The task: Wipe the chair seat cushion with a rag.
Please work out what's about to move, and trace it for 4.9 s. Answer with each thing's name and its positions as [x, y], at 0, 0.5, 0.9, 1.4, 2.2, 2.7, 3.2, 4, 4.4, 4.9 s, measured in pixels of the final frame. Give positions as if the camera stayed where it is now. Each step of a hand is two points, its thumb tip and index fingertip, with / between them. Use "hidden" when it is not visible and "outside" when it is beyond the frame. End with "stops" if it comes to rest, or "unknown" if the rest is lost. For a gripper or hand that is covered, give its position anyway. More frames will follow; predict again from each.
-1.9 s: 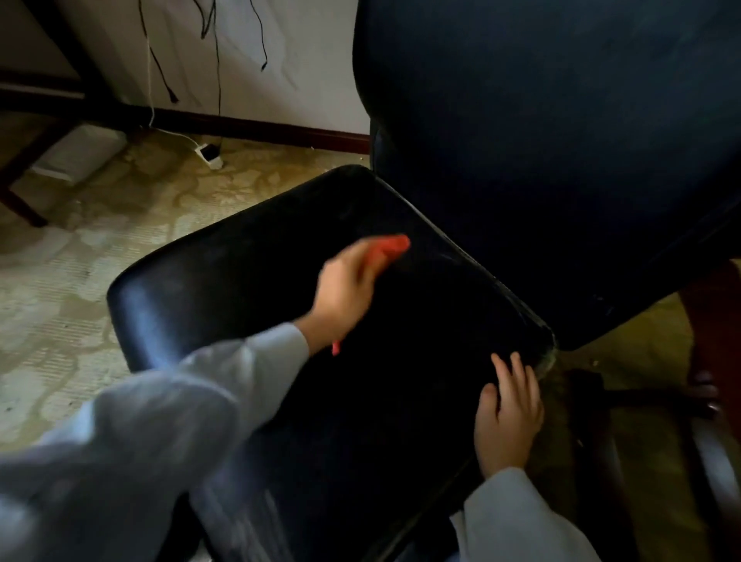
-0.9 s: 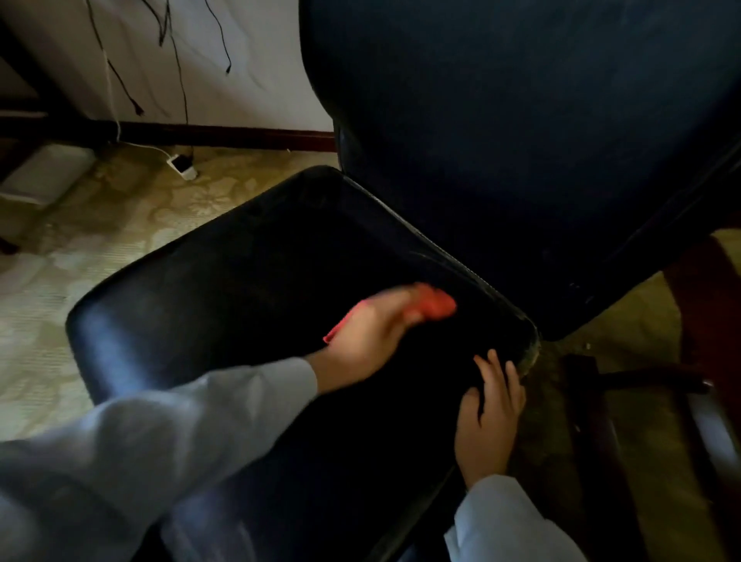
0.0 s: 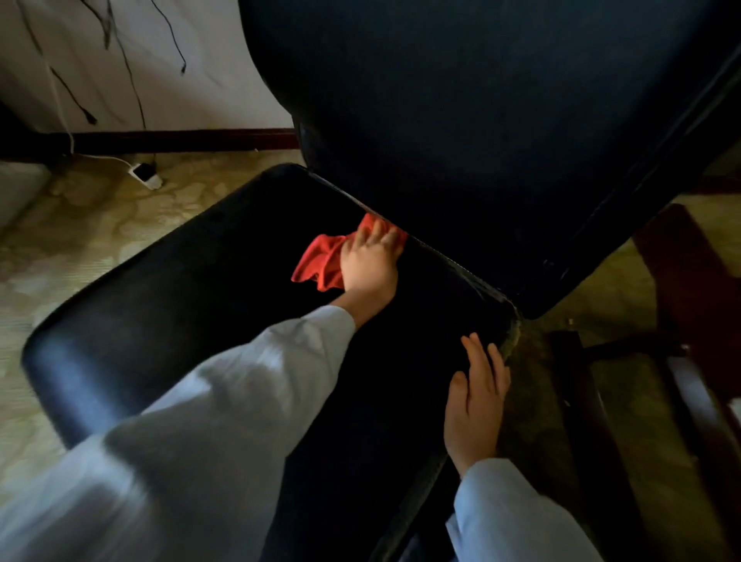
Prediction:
red rag: [337, 256] [423, 336] [290, 501] [196, 446] [28, 488] outside [45, 537] outside outside outside
black leather office chair: [376, 269] [385, 274] [385, 297] [397, 313] [375, 324] [370, 313] [355, 313] [366, 313] [371, 313] [381, 338]
left hand: [396, 241]/[396, 223] [489, 372]/[507, 342] outside/[385, 561] [276, 395]/[277, 367] [110, 419]/[140, 394] outside [53, 546]/[68, 507] outside [147, 503]/[161, 469] outside
right hand: [462, 373]/[460, 337] [498, 395]/[517, 351] [442, 456]/[435, 400] [404, 490]/[404, 430] [291, 553]/[299, 467] [322, 516]/[323, 466] [267, 540]/[260, 479] [290, 536]/[273, 478] [285, 545]/[251, 477] outside/[184, 486]

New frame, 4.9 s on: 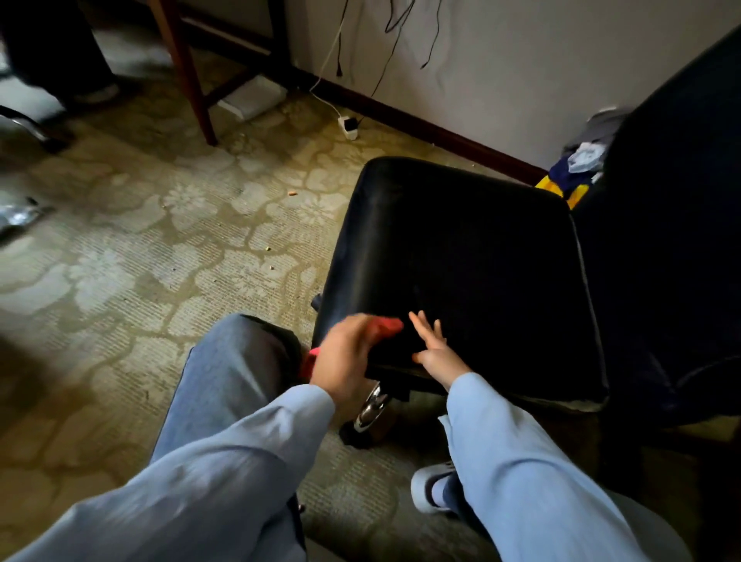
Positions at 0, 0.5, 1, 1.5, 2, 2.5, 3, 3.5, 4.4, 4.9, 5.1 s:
red rag: [376, 328] [289, 302] [340, 317] [281, 250] [317, 265] [327, 264] [379, 334] [298, 272] [367, 329] [324, 295] [331, 291]
black leather office chair: [553, 295] [541, 290] [536, 295] [536, 298] [530, 299] [539, 302] [542, 309] stops
left hand: [380, 321]/[399, 322] [294, 306]/[292, 287] [349, 338]/[336, 305] [295, 256]/[292, 240] [328, 269]/[328, 251] [342, 264]/[339, 250] [413, 332]/[423, 308] [307, 279]/[301, 262] [379, 343]/[382, 327] [337, 305]/[329, 286] [345, 297]/[336, 277]
right hand: [415, 359]/[405, 313] [434, 350]/[445, 315] [418, 348]/[435, 311] [415, 341]/[427, 306] [410, 342]/[423, 306] [444, 349]/[440, 318] [454, 363]/[441, 323] [447, 356]/[444, 324] [445, 357]/[442, 326] [445, 355]/[440, 326] [440, 353]/[437, 323]

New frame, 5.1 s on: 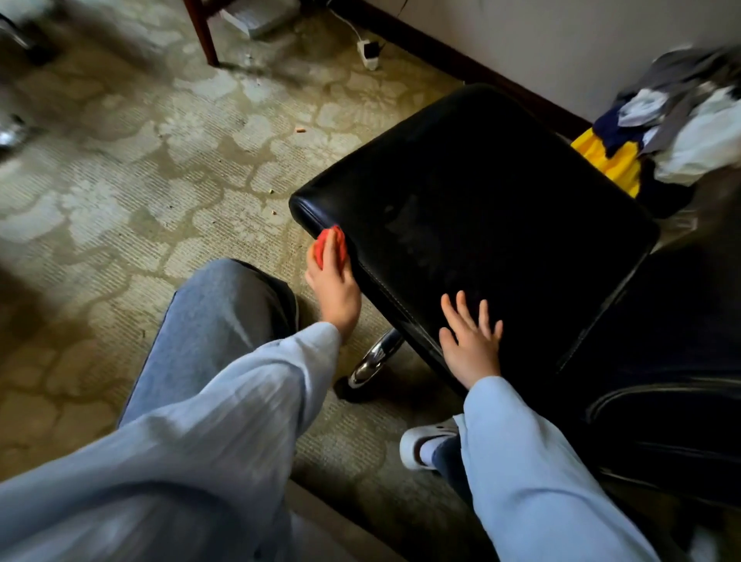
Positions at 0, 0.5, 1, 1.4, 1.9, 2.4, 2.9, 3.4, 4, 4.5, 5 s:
red rag: [330, 246] [411, 352] [374, 303] [451, 403] [414, 325] [468, 408] [465, 379] [432, 355] [431, 355] [399, 274] [428, 285]
black leather office chair: [571, 287] [566, 294] [560, 307] [570, 311] [578, 326] [579, 333] [574, 329] [572, 329] [570, 325] [571, 326] [585, 325]
left hand: [345, 254]/[337, 231] [418, 362]/[425, 334] [386, 323]/[378, 287] [453, 424]/[459, 384] [422, 341]/[421, 303] [471, 433]/[481, 390] [490, 429]/[499, 416] [423, 379]/[463, 371] [393, 381]/[447, 388] [386, 296]/[419, 265] [467, 292]/[489, 274]
right hand: [444, 325]/[445, 291] [453, 334]/[441, 290] [458, 401]/[466, 344] [489, 417]/[479, 352] [489, 453]/[483, 398] [497, 475]/[491, 429] [495, 475]/[516, 432] [498, 483]/[500, 446] [502, 482]/[511, 445] [488, 464]/[499, 417] [493, 447]/[507, 409]

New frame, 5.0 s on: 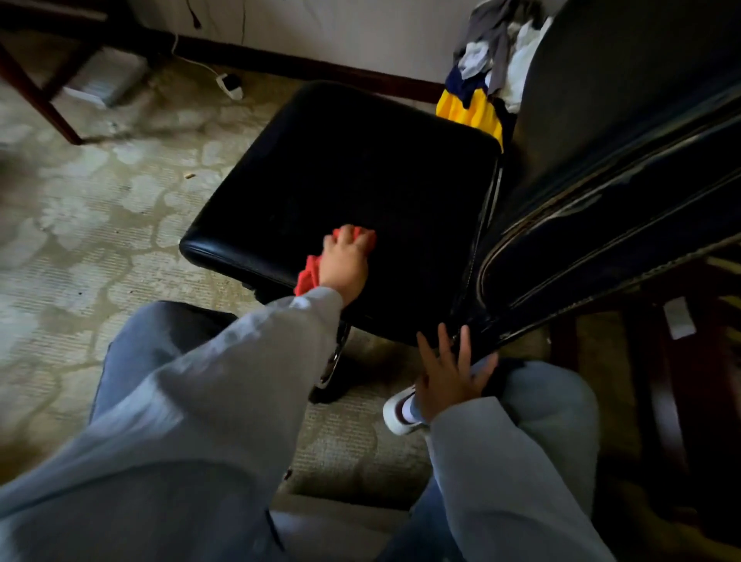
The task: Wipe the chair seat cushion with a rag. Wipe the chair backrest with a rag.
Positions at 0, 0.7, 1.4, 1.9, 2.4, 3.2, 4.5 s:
red rag: [324, 261] [253, 210] [397, 305] [499, 235] [647, 160] outside [501, 237]
black leather office chair: [454, 241] [448, 235] [455, 230] [482, 239] [529, 236] [556, 202] [515, 239]
left hand: [358, 253]/[372, 232] [249, 192]/[260, 180] [442, 311]/[463, 289] [496, 213]/[501, 173] [646, 200]/[721, 132] outside [521, 263]/[512, 207]
right hand: [423, 370]/[426, 336] [426, 365]/[429, 328] [437, 361]/[431, 341] [525, 349]/[550, 296] outside [723, 204]/outside [599, 271]/outside

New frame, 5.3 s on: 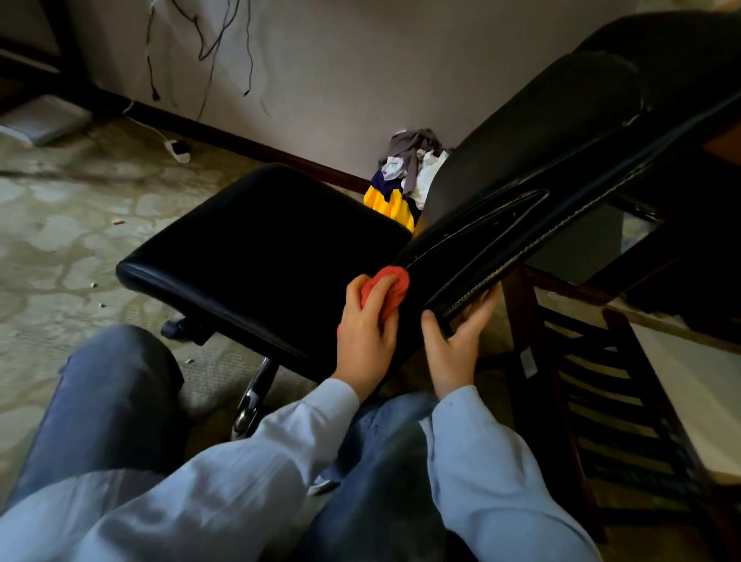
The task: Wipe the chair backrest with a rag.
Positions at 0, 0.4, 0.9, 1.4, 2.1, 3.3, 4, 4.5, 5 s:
red rag: [386, 290] [361, 360] [368, 341] [366, 302] [437, 246] [378, 366] [399, 329] [378, 362] [405, 324]
black leather office chair: [388, 278] [378, 282] stops
left hand: [395, 305]/[391, 271] [364, 361]/[367, 331] [371, 357]/[369, 325] [372, 313]/[367, 287] [449, 260]/[448, 223] [387, 342]/[386, 337] [415, 332]/[414, 306] [388, 357]/[387, 340] [423, 319]/[425, 308]
right hand: [424, 314]/[492, 274] [412, 339]/[468, 297] [408, 343]/[463, 301] [406, 347]/[461, 302] [465, 306]/[522, 258] [449, 343]/[489, 285] [442, 351]/[483, 291] [442, 359]/[474, 303] [431, 364]/[469, 307]

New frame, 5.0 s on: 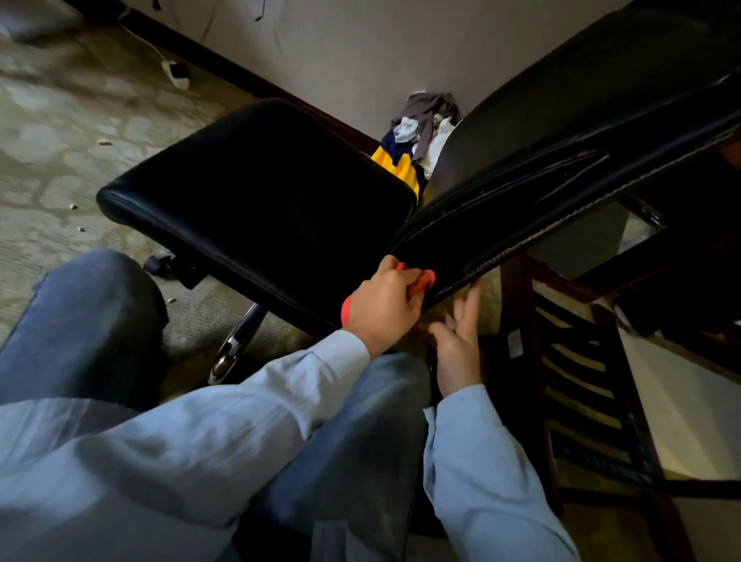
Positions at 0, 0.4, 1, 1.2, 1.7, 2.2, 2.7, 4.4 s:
red rag: [405, 284] [325, 350] [382, 323] [359, 325] [347, 276] [306, 305] [282, 264] [375, 305]
black leather office chair: [382, 235] [378, 237] [377, 239] [376, 236] [379, 238] [377, 238] [377, 241] [368, 220]
left hand: [426, 280]/[429, 270] [369, 340]/[367, 342] [392, 327]/[391, 303] [374, 328]/[379, 309] [360, 284]/[366, 265] [349, 320]/[363, 311] [292, 249]/[297, 236] [381, 320]/[400, 292]
right hand: [427, 327]/[475, 275] [434, 328]/[477, 276] [397, 336]/[434, 295] [391, 338]/[430, 297] [380, 337]/[416, 311] [374, 335]/[417, 312] [373, 340]/[413, 315] [422, 281]/[452, 251]

